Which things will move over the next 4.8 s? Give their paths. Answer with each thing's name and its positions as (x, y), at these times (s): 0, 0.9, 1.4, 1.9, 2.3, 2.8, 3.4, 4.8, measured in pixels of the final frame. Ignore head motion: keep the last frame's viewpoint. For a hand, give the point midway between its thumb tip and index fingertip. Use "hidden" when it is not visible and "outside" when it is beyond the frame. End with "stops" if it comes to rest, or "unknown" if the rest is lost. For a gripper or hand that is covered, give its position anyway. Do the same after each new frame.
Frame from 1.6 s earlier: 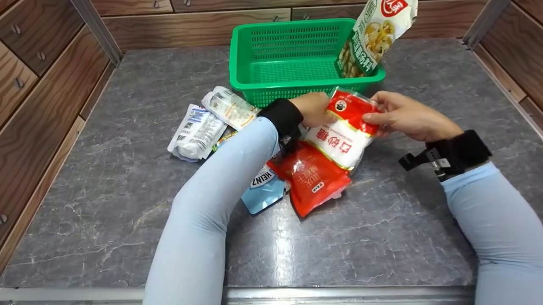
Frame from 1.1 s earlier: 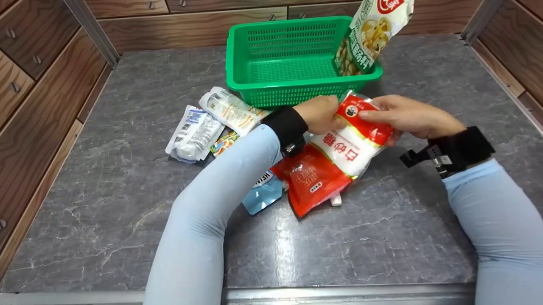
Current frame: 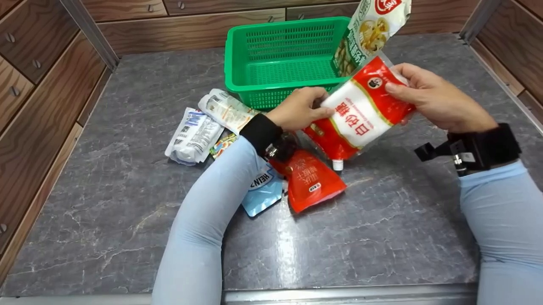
red and white sugar pouch with spout: (355, 114) (344, 99) (323, 104) (318, 111) (319, 113) (322, 117) (323, 111) (326, 83)
left hand: (338, 115) (316, 104) (298, 97) (293, 95) (296, 96) (300, 102) (297, 88) (299, 86)
right hand: (389, 91) (388, 78) (368, 94) (355, 103) (355, 107) (354, 108) (358, 100) (367, 94)

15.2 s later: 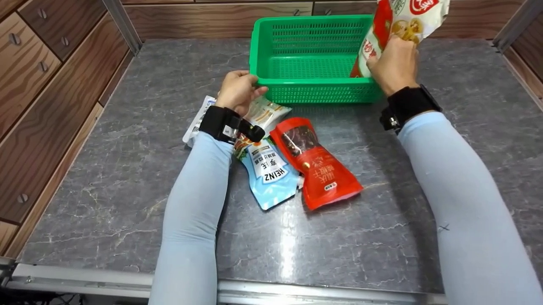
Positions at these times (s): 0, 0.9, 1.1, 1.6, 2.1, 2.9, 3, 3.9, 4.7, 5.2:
red dried chili pouch with clear window: (315, 160) (315, 160) (315, 160) (315, 160) (315, 160) (316, 162) (316, 162) (317, 144) (316, 145) (321, 120)
left hand: (265, 83) (257, 77) (262, 74) (294, 99) (301, 125) (302, 136) (301, 135) (293, 118) (303, 117) (300, 98)
right hand: (383, 57) (388, 59) (381, 75) (352, 127) (340, 166) (337, 176) (336, 175) (343, 151) (342, 154) (360, 124)

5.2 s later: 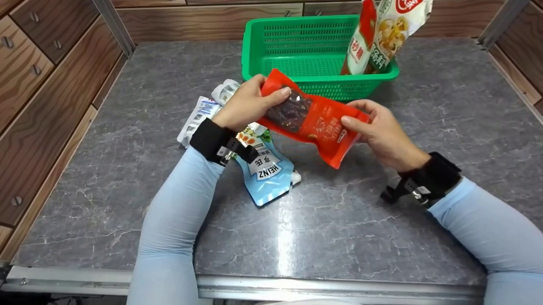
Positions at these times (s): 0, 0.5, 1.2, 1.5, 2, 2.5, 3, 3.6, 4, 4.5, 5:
red dried chili pouch with clear window: (312, 117) (319, 98) (322, 111) (321, 115) (326, 119) (332, 106) (335, 132) (336, 139) (338, 142) (337, 142) (338, 125)
left hand: (291, 96) (293, 86) (291, 101) (303, 113) (308, 141) (314, 135) (328, 139) (339, 136) (341, 138) (340, 139) (304, 119)
right hand: (350, 120) (349, 117) (351, 118) (350, 121) (354, 117) (370, 100) (368, 104) (368, 109) (376, 105) (374, 106) (377, 91)

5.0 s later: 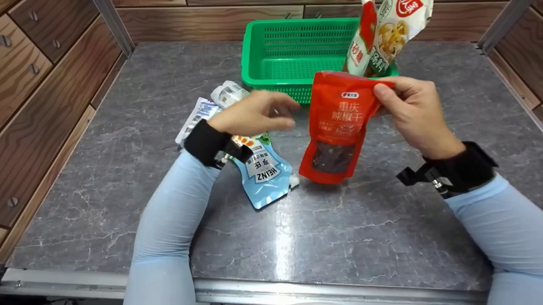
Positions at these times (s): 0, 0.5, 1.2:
red dried chili pouch with clear window: (338, 129) (332, 122) (333, 107)
left hand: (303, 122) (251, 79) (259, 83)
right hand: (377, 95) (370, 88) (373, 77)

